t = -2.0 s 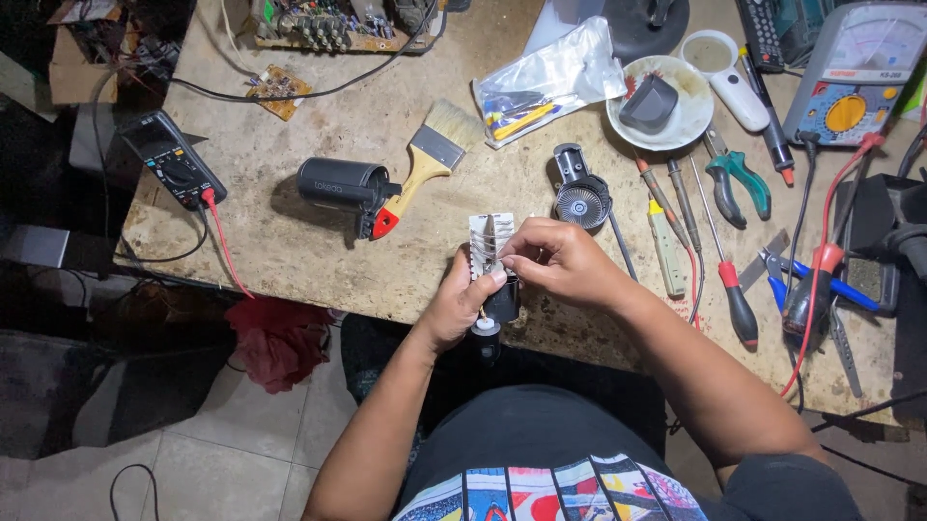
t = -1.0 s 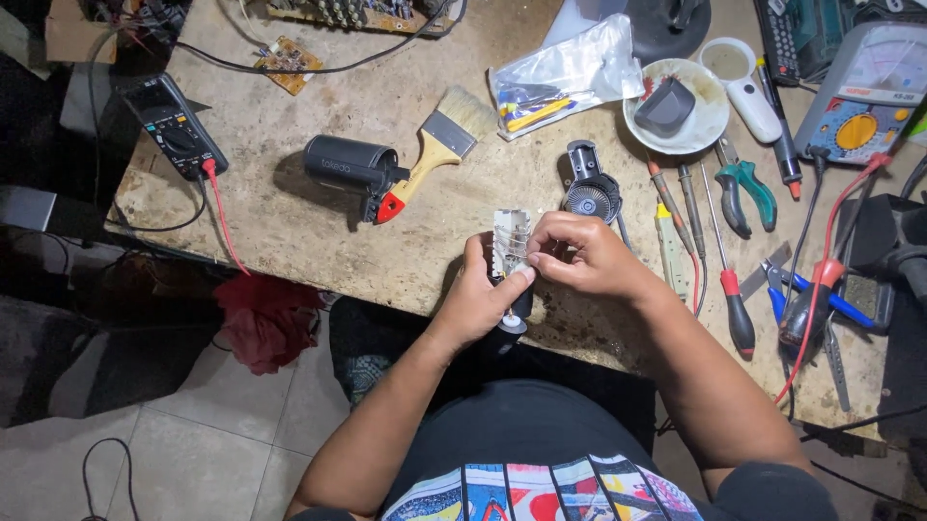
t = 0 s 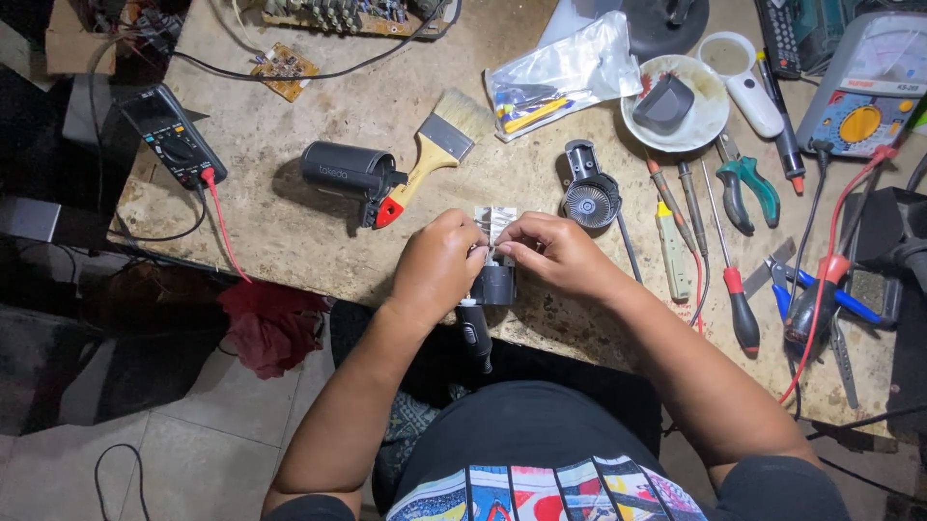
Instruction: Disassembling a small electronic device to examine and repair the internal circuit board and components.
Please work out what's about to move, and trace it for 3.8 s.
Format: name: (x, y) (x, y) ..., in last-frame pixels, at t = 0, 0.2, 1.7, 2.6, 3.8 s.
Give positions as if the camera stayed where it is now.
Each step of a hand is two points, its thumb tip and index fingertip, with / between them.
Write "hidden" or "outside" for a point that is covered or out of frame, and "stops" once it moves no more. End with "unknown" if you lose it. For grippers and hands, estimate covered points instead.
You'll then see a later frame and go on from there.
hair dryer heater and motor assembly with black handle: (494, 268) (495, 266) (497, 266) (515, 267) (515, 267)
screwdriver with red and black handle: (733, 281) (733, 281) (733, 281) (733, 281) (756, 283)
left hand: (483, 250)/(481, 245) (483, 247)/(480, 243) (484, 245)/(481, 240) (503, 250)/(498, 241) (525, 280)/(503, 257)
right hand: (503, 247)/(501, 244) (499, 243)/(499, 241) (498, 238)/(498, 236) (698, 270)/(698, 263) (743, 294)/(764, 275)

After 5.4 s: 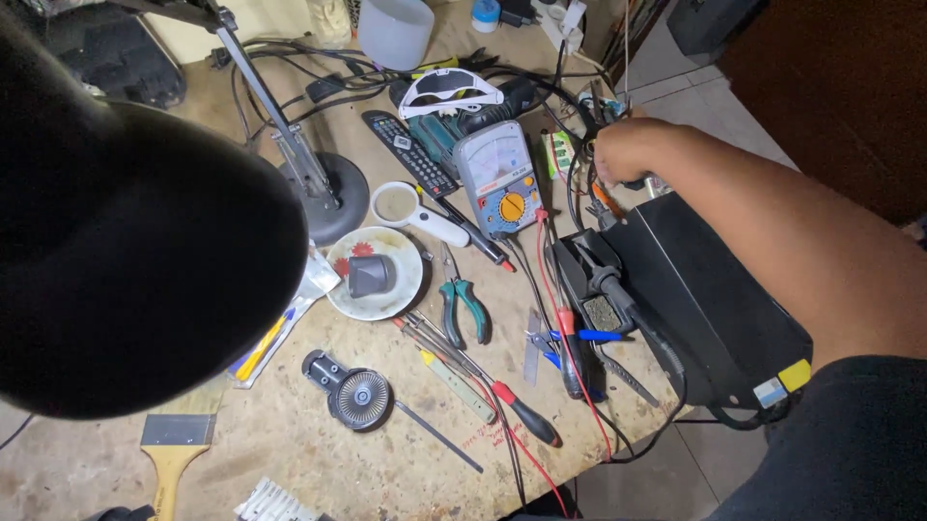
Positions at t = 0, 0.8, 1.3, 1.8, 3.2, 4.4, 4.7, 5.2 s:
metal tweezers: hidden hidden hidden (609, 130) outside outside outside outside
right hand: (608, 189)/(611, 182) (605, 206)/(613, 206) (610, 203)/(611, 199) (611, 95)/(616, 102) outside outside outside outside

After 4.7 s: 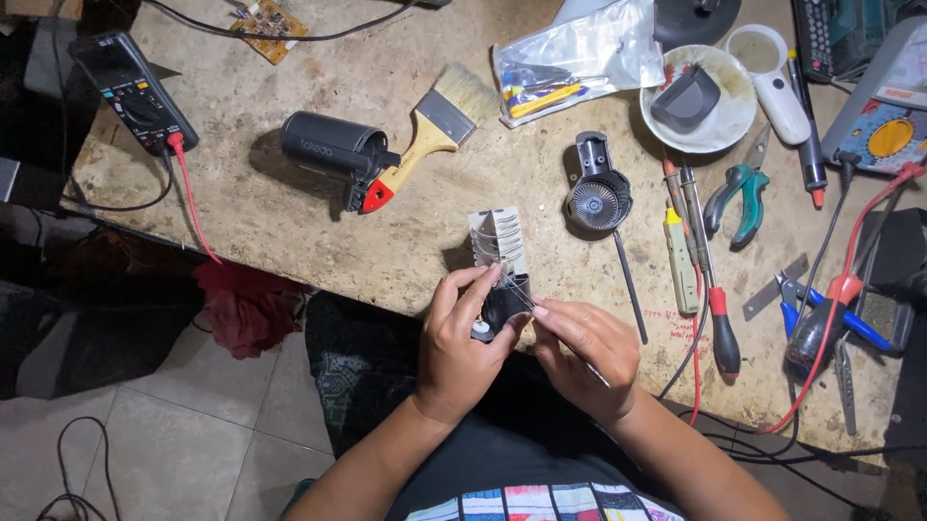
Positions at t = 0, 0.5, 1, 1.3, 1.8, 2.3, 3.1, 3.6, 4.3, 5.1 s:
metal tweezers: (558, 336) (547, 346) (551, 344) (544, 343) (537, 331) (534, 322) stops
right hand: (533, 322)/(532, 315) (528, 343)/(524, 331) (531, 332)/(528, 323) (524, 333)/(521, 322) (520, 323)/(516, 311) (516, 312)/(514, 300) (520, 317)/(511, 305) (524, 315)/(515, 303) (525, 313)/(518, 301) (521, 321)/(510, 304)

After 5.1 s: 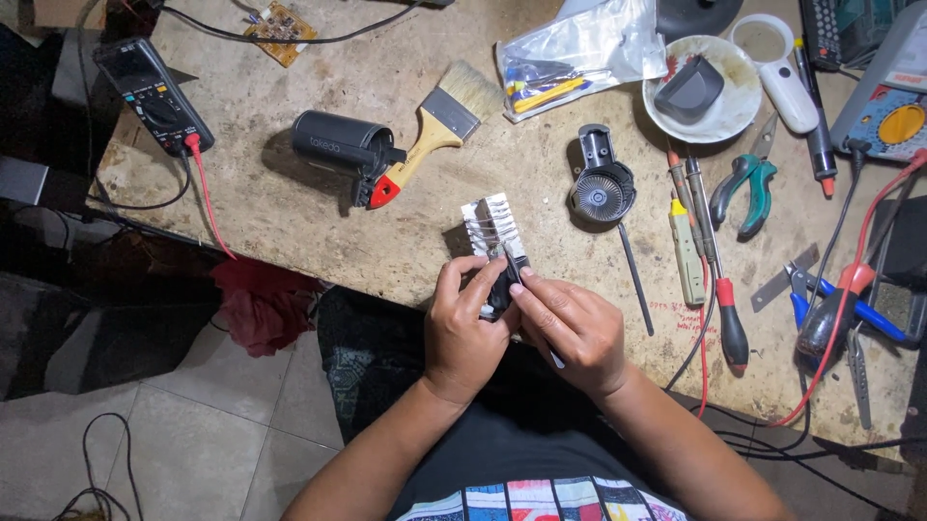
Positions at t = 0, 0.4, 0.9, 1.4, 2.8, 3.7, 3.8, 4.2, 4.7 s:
hair dryer heater and motor assembly with black handle: (500, 258) (501, 258) (504, 257) (512, 256) (508, 255) (496, 272) (493, 274) (489, 280) (500, 279)
metal tweezers: (535, 307) (534, 309) (536, 307) (557, 291) (552, 290) (552, 265) (550, 266) (547, 262) (553, 258)
left hand: (523, 293)/(505, 262) (525, 293)/(509, 264) (530, 291)/(512, 260) (515, 293)/(524, 251) (515, 293)/(517, 252) (491, 319)/(458, 271) (453, 291)/(444, 266) (438, 280)/(428, 265) (461, 291)/(446, 277)
right hand: (522, 308)/(511, 292) (526, 311)/(512, 295) (531, 310)/(515, 291) (551, 290)/(537, 277) (544, 283)/(533, 276) (516, 292)/(528, 258) (515, 292)/(525, 260) (522, 278)/(522, 257) (537, 273)/(531, 256)

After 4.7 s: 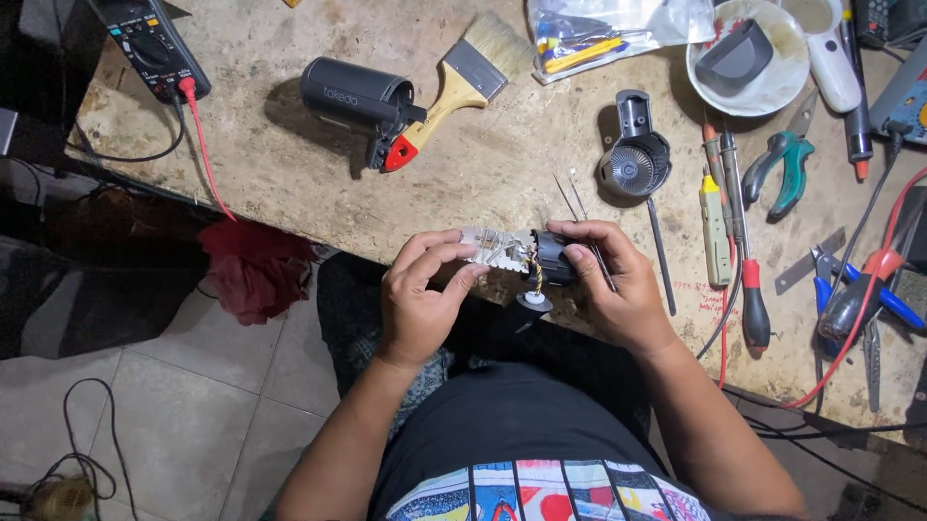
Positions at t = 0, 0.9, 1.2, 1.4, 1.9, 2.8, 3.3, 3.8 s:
hair dryer heater and motor assembly with black handle: (530, 255) (563, 234) (564, 234) (565, 234) (570, 235) (551, 181) (575, 125) (640, 78)
metal tweezers: (587, 234) (608, 228) (608, 226) (612, 229) (626, 233) (601, 223) hidden hidden
left hand: (487, 266)/(473, 251) (506, 226)/(484, 201) (536, 233)/(509, 208) (533, 230)/(507, 208) (561, 261)/(547, 233) (533, 187)/(541, 174) (593, 121)/(585, 126) (661, 95)/(644, 56)
right hand: (569, 249)/(563, 231) (573, 279)/(596, 212) (571, 280)/(596, 208) (571, 280)/(598, 208) (566, 277)/(614, 211) (540, 287)/(582, 225) (629, 215)/(643, 168) (679, 78)/(664, 75)

